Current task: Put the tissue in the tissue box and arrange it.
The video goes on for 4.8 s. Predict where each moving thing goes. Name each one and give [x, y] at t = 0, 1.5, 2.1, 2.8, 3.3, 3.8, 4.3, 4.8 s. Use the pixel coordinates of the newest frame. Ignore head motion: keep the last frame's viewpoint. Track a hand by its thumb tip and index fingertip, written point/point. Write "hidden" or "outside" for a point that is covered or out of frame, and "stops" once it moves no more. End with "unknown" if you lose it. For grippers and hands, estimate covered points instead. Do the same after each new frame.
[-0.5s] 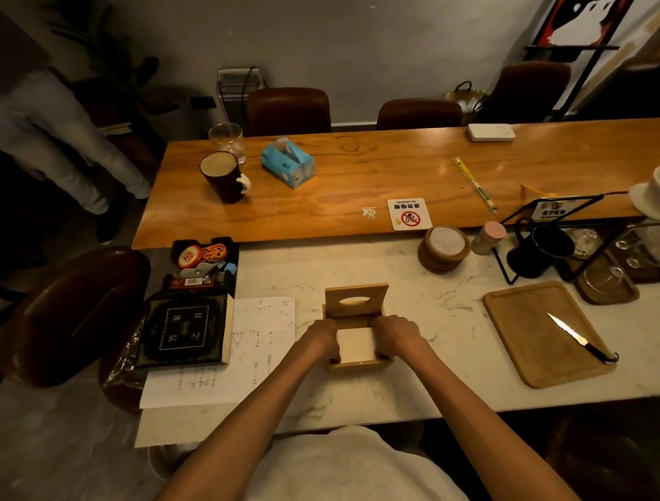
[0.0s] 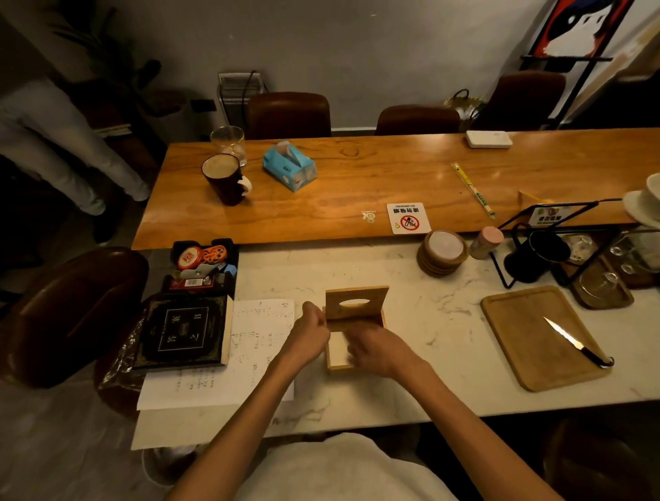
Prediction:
white tissues: [341, 348] hidden hidden hidden hidden hidden [350, 335] [357, 338]
left hand: [319, 330]/[323, 321] [335, 348]/[337, 311] [332, 349]/[334, 313] [332, 347]/[335, 312] [332, 347]/[334, 313] [332, 346]/[336, 311] [340, 341]/[349, 316] [356, 343]/[360, 331]
right hand: [352, 348]/[351, 344] [353, 330]/[356, 338] [350, 328]/[349, 327] [359, 329]/[362, 342] [362, 330]/[363, 341] [361, 332]/[361, 344] [362, 338]/[363, 336] [371, 342]/[370, 339]

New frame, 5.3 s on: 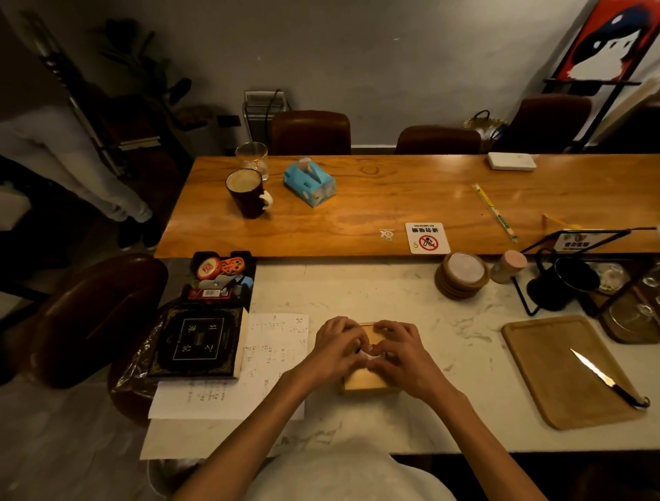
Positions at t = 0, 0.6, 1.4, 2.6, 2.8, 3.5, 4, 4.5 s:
wooden tissue box: [370, 358] [370, 358] [370, 358] [370, 358] [370, 358] [370, 358] [370, 359] [335, 293]
white tissues: [367, 355] [370, 357] [368, 352] [370, 348] [370, 348] [370, 350] [371, 355] [334, 289]
left hand: [370, 356]/[367, 346] [367, 355]/[367, 355] [358, 345]/[361, 346] [361, 344]/[360, 348] [360, 345]/[361, 348] [359, 346]/[359, 348] [344, 341]/[352, 340] [308, 275]/[315, 281]
right hand: [367, 363]/[365, 355] [368, 357]/[371, 357] [373, 347]/[372, 345] [375, 346]/[376, 355] [375, 346]/[378, 357] [378, 340]/[378, 344] [408, 334]/[380, 336] [368, 271]/[345, 276]

